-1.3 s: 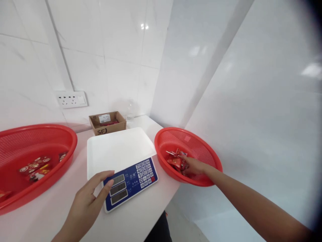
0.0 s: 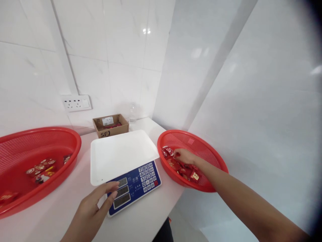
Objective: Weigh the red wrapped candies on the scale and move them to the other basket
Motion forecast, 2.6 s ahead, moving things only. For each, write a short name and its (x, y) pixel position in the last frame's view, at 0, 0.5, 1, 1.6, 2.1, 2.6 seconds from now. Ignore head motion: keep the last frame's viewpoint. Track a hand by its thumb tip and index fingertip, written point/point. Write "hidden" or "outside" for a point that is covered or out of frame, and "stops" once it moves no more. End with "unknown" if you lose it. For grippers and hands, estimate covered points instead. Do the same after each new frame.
red candy packet with gold label: hidden hidden hidden (164, 136) (111, 150) (111, 150)
small red wrapped candy: hidden hidden hidden (170, 144) (127, 149) (124, 144)
large red candy packet: hidden hidden hidden (177, 149) (139, 149) (136, 157)
left hand: (115, 192)/(117, 186) (116, 195)/(118, 188) (118, 199)/(121, 192) (114, 199)/(118, 192) (103, 202)/(109, 195) (106, 201)/(112, 193)
right hand: (176, 159)/(173, 157) (180, 178)/(174, 157) (179, 170)/(175, 161) (166, 139)/(166, 139) (128, 142)/(127, 141) (128, 147)/(127, 136)

